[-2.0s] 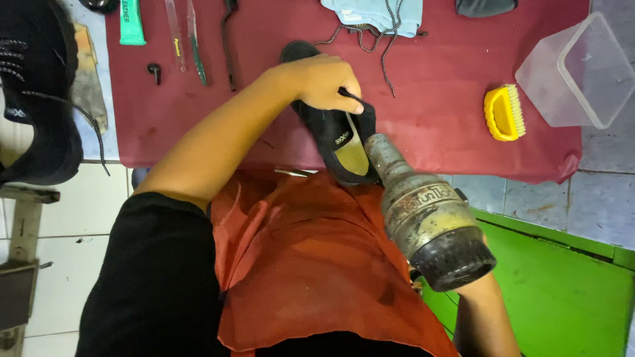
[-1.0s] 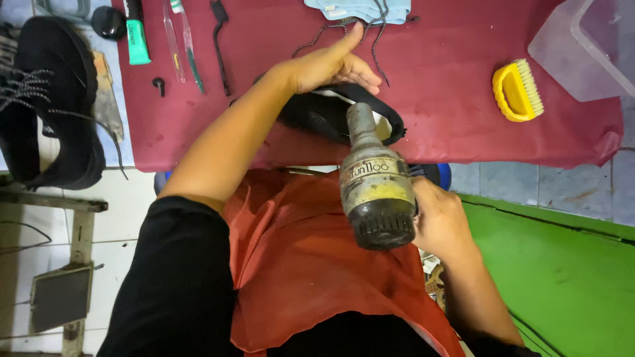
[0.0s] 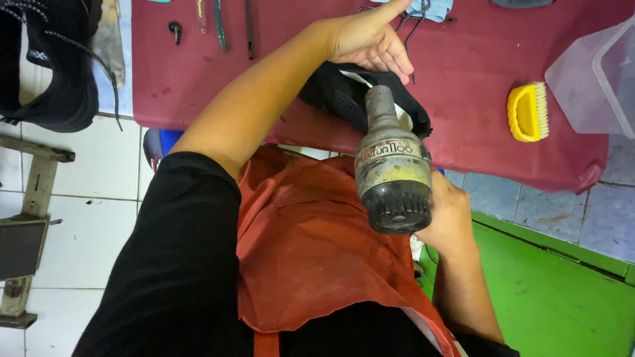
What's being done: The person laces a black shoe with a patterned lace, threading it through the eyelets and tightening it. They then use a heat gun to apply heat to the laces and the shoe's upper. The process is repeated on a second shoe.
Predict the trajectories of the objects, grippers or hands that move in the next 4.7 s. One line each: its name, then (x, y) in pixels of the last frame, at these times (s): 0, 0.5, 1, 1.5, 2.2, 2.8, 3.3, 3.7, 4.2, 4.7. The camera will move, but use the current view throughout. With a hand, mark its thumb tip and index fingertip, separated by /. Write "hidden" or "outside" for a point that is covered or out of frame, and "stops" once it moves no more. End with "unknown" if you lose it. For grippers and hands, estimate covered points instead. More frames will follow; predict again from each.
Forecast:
black shoe: (352, 97) (352, 97) (345, 95) (355, 91) (359, 86) (345, 85) (346, 85) (337, 83) (339, 86) (366, 101)
worn gray heat gun: (394, 167) (398, 167) (385, 159) (398, 160) (460, 151) (457, 119) (445, 147) (433, 147) (469, 154) (535, 90)
left hand: (407, 4)/(414, 83) (406, 3)/(414, 81) outside/(413, 81) outside/(410, 46) (358, 139)/(354, 127) (344, 136)/(325, 139) (345, 133)/(327, 135) (349, 132)/(330, 132) (368, 127)/(339, 121) (349, 130)/(351, 137)
right hand: (413, 208)/(421, 191) (417, 210)/(427, 193) (404, 200)/(414, 183) (415, 201)/(422, 180) (425, 187)/(433, 182) (433, 166)/(430, 180) (422, 184)/(441, 166) (436, 156)/(451, 146) (487, 140)/(483, 140) (491, 115)/(496, 120)

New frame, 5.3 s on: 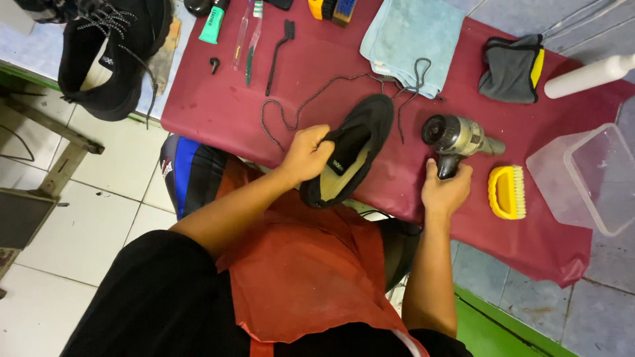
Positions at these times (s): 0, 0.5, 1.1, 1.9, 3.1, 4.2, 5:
black shoe: (349, 152) (343, 146) (347, 145) (352, 158) (347, 158) (356, 166) (365, 167)
black-and-white patterned shoelace: (362, 76) (362, 76) (351, 49) (347, 55) (337, 60) (370, 63) (372, 65)
left hand: (331, 148)/(321, 155) (277, 148)/(282, 142) (284, 140)/(281, 141) (297, 141)/(300, 135) (337, 156)/(334, 156) (344, 158)/(345, 156) (369, 133)/(372, 131)
right hand: (433, 167)/(456, 172) (429, 166)/(457, 167) (358, 174)/(376, 154) (380, 172)/(384, 160) (353, 169)/(359, 145) (359, 159)/(356, 150) (374, 154)/(385, 131)

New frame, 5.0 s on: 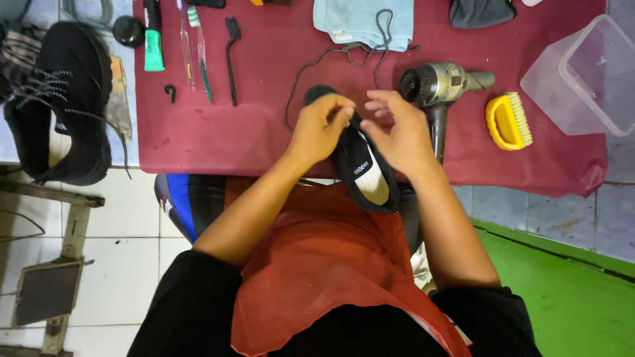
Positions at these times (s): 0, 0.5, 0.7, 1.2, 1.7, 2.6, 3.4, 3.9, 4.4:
black-and-white patterned shoelace: (329, 50) (325, 51) (325, 51) (328, 51) (329, 48) (383, 117) (358, 124) (372, 131) (384, 161)
left hand: (350, 114)/(353, 111) (354, 133)/(353, 131) (351, 132)/(347, 134) (351, 129)/(345, 133) (356, 142)/(344, 132) (326, 146)/(323, 145) (230, 108)/(209, 124) (81, 14)/(162, 31) outside
right hand: (362, 134)/(367, 107) (361, 133)/(356, 130) (359, 132)/(354, 131) (362, 131)/(358, 130) (373, 112)/(367, 115) (574, 104)/(565, 108) outside/(624, 139) outside outside

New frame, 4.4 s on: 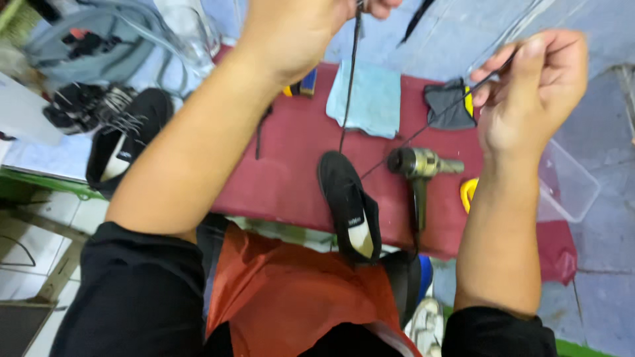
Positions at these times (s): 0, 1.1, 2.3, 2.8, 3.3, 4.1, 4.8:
black-and-white patterned shoelace: (359, 178) (366, 184) hidden hidden (342, 194) (298, 198) (306, 197)
left hand: outside/(389, 5) outside unknown
right hand: (539, 45)/(531, 55) outside unknown

